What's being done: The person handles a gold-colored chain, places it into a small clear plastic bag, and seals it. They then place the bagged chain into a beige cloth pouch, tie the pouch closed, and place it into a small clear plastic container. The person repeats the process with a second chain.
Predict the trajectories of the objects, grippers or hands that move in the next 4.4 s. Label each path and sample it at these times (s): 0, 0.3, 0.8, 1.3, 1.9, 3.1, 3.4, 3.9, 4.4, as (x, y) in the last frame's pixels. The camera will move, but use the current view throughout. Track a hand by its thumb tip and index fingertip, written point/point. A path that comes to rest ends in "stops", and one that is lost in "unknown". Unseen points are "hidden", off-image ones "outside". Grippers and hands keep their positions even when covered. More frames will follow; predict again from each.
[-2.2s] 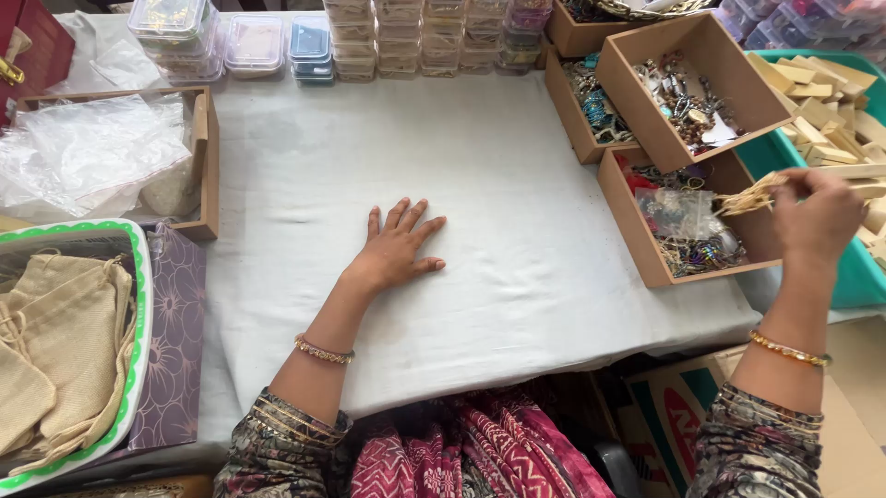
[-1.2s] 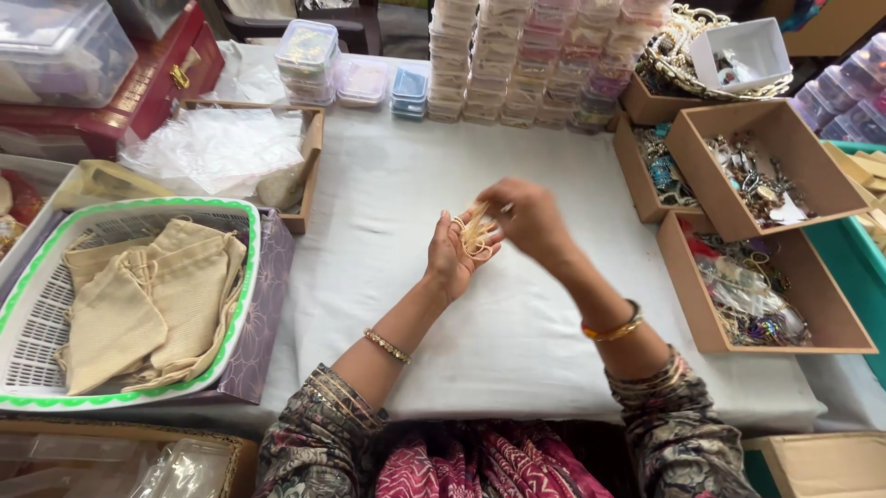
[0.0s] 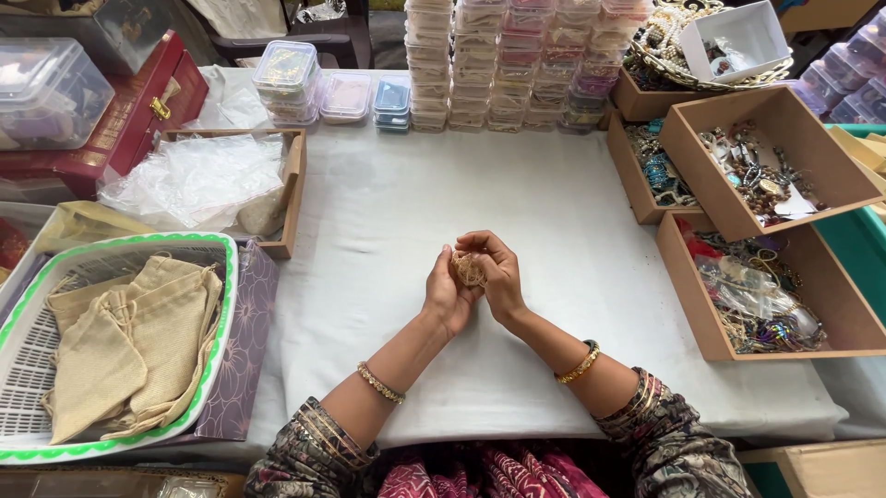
gold-colored chain: (469, 268) (459, 265) (466, 269) (476, 259) (458, 271) (461, 275) (449, 264) (454, 268) (459, 272)
left hand: (444, 249)/(475, 245) (438, 243)/(462, 241) (459, 247)/(469, 223) (442, 249)/(469, 240) (433, 250)/(463, 243) (438, 255)/(464, 248) (437, 250)/(447, 236) (481, 263)/(470, 232) (435, 257)/(463, 251)
right hand: (478, 254)/(464, 243) (490, 247)/(479, 227) (478, 250)/(453, 239) (490, 246)/(478, 229) (492, 254)/(486, 227) (469, 262)/(453, 252) (481, 250)/(474, 227) (474, 250)/(454, 241) (465, 265)/(452, 244)

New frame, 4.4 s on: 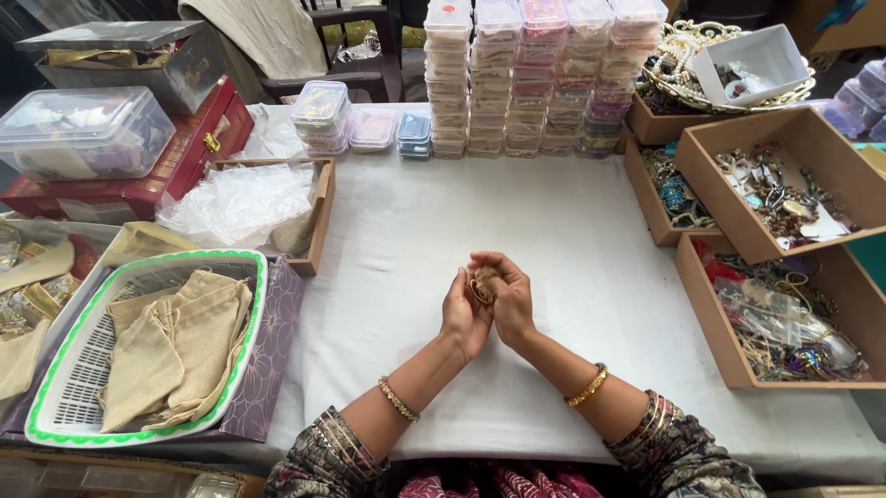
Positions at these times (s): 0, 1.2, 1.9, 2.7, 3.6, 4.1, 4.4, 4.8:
gold-colored chain: (482, 286) (488, 289) (474, 285) (502, 272) (498, 269) (509, 257) (528, 240) (516, 255)
small clear plastic zip bag: hidden hidden hidden hidden (282, 151) (489, 226) stops
left hand: (459, 272)/(486, 267) (486, 265)/(489, 238) (451, 273)/(467, 261) (394, 175)/(403, 160) (285, 159)/(285, 163) (496, 253)/(487, 254) (494, 251)/(493, 243) (470, 247)/(476, 240)
right hand: (488, 279)/(475, 259) (490, 263)/(468, 259) (481, 278)/(469, 260) (507, 258)/(494, 249) (498, 255)/(487, 250) (504, 235)/(498, 240) (514, 234)/(510, 227) (507, 260)/(495, 239)

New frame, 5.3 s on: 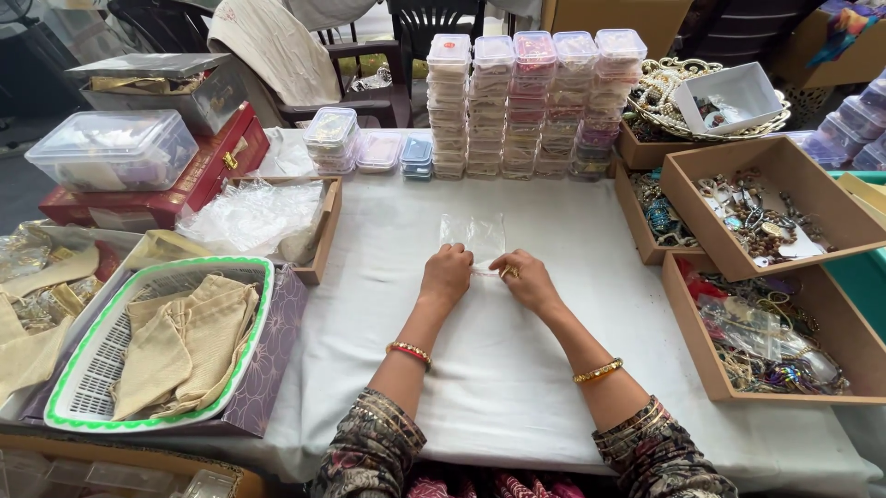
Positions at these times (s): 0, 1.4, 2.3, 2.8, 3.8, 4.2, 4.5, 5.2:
gold-colored chain: (508, 271) (486, 276) (487, 269) (491, 260) (485, 273) (475, 266) (476, 257) (498, 271)
small clear plastic zip bag: (472, 239) (452, 257) (471, 249) (469, 249) (484, 247) (470, 243) (464, 231) (478, 255)
left hand: (466, 267)/(468, 264) (483, 291)/(482, 266) (474, 276)/(492, 255) (473, 277)/(495, 249) (471, 244)/(466, 208) (460, 239)/(462, 230) (437, 230)/(440, 215) (460, 243)/(457, 241)
right hand: (500, 271)/(492, 265) (493, 268)/(490, 231) (501, 268)/(504, 239) (520, 277)/(498, 266) (508, 246)/(502, 245) (500, 249)/(505, 244) (508, 245)/(501, 242) (510, 241)/(502, 242)

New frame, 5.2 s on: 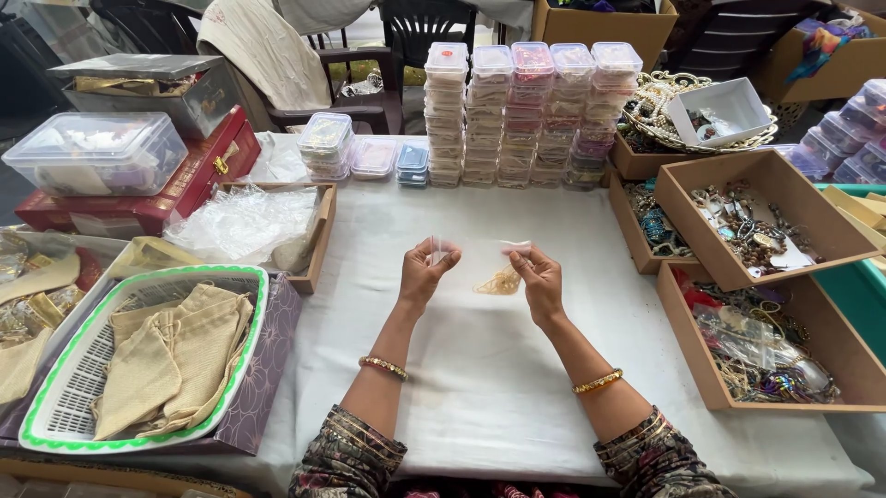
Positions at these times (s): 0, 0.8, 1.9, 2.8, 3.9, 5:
gold-colored chain: (498, 284) (492, 272) (482, 274) (481, 269) (490, 287) (493, 271)
small clear plastic zip bag: (479, 267) (476, 274) (474, 283) (481, 283) (491, 284) (493, 271)
left hand: (461, 254)/(457, 252) (445, 285)/(451, 277) (452, 291)/(447, 273) (467, 313)/(477, 286) (484, 304)/(487, 256) (489, 272)/(485, 258)
right hand: (512, 254)/(503, 254) (507, 278)/(508, 277) (506, 286)/(493, 276) (498, 284)/(493, 282) (497, 276)/(502, 264) (494, 272)/(501, 260)

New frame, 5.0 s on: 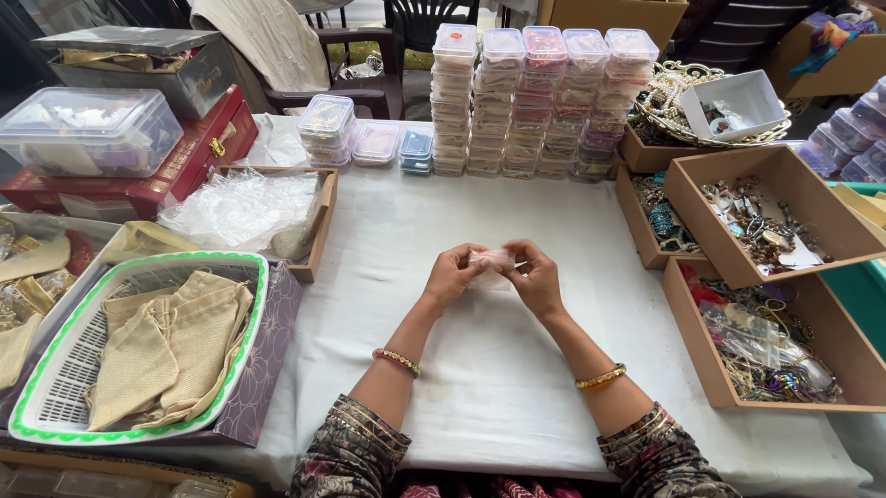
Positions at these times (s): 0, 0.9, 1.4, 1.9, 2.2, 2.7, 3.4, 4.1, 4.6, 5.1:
gold-colored chain: (493, 261) (489, 269) (483, 264) (485, 253) (485, 264) (493, 262) (492, 269) (501, 273) (505, 273) (529, 236)
small clear plastic zip bag: (493, 261) (489, 268) (485, 262) (481, 250) (484, 261) (492, 260) (492, 266) (502, 268) (506, 270) (532, 231)
beige cloth drawstring pouch: (130, 367) (130, 367) (130, 367) (130, 367) (130, 367) (130, 367) (130, 367) (186, 339) (235, 189) (483, 239)
left hand: (489, 263)/(486, 249) (486, 262)/(491, 247) (468, 245)/(472, 232) (482, 254)/(472, 222) (482, 250)/(479, 245) (491, 246)/(486, 244) (252, 363)/(258, 250) (200, 322)/(183, 299) (196, 183)/(201, 179) (461, 269)/(468, 266)
right hand: (494, 263)/(502, 251) (504, 258)/(503, 253) (501, 263)/(507, 261) (497, 256)/(494, 249) (495, 259)/(493, 252) (492, 261)/(487, 245) (494, 255)/(493, 253) (503, 256)/(500, 260) (508, 257)/(504, 260) (542, 231)/(542, 224)

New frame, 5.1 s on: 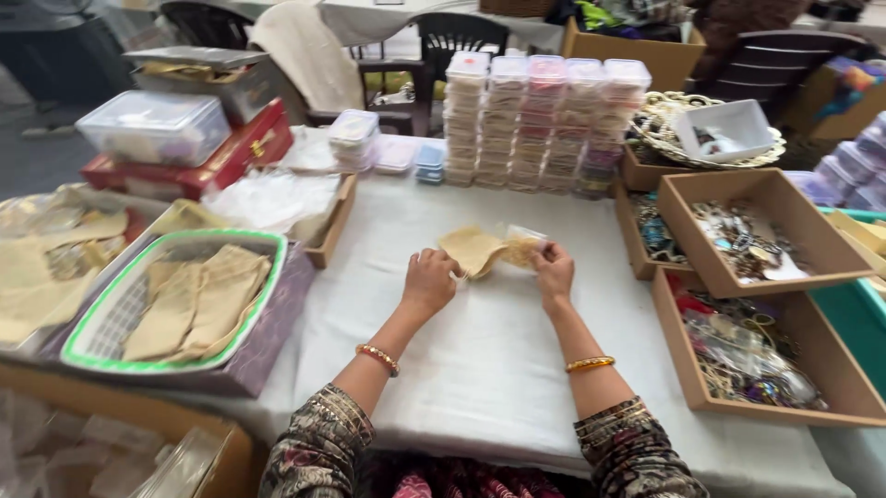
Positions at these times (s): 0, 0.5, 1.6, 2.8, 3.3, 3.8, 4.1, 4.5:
gold-colored chain: (521, 252) (534, 243) hidden (497, 264) stops
small clear plastic zip bag: (523, 248) (539, 240) (489, 274) (495, 260) stops
beige cloth drawstring pouch: (472, 250) (472, 252) (443, 270) (465, 289) (468, 285) (475, 289) (450, 277) (450, 271)
left hand: (450, 278)/(457, 275) (485, 269)/(476, 268) (482, 263)/(479, 270) (484, 270)/(479, 253) (477, 252)/(487, 233) (484, 288)/(488, 218) (496, 304)/(487, 222) (488, 284)/(487, 218)
right hand: (533, 248)/(534, 241) (543, 248)/(547, 244) (508, 265)/(499, 267) (505, 260)/(506, 257) (506, 260)/(508, 251) stops

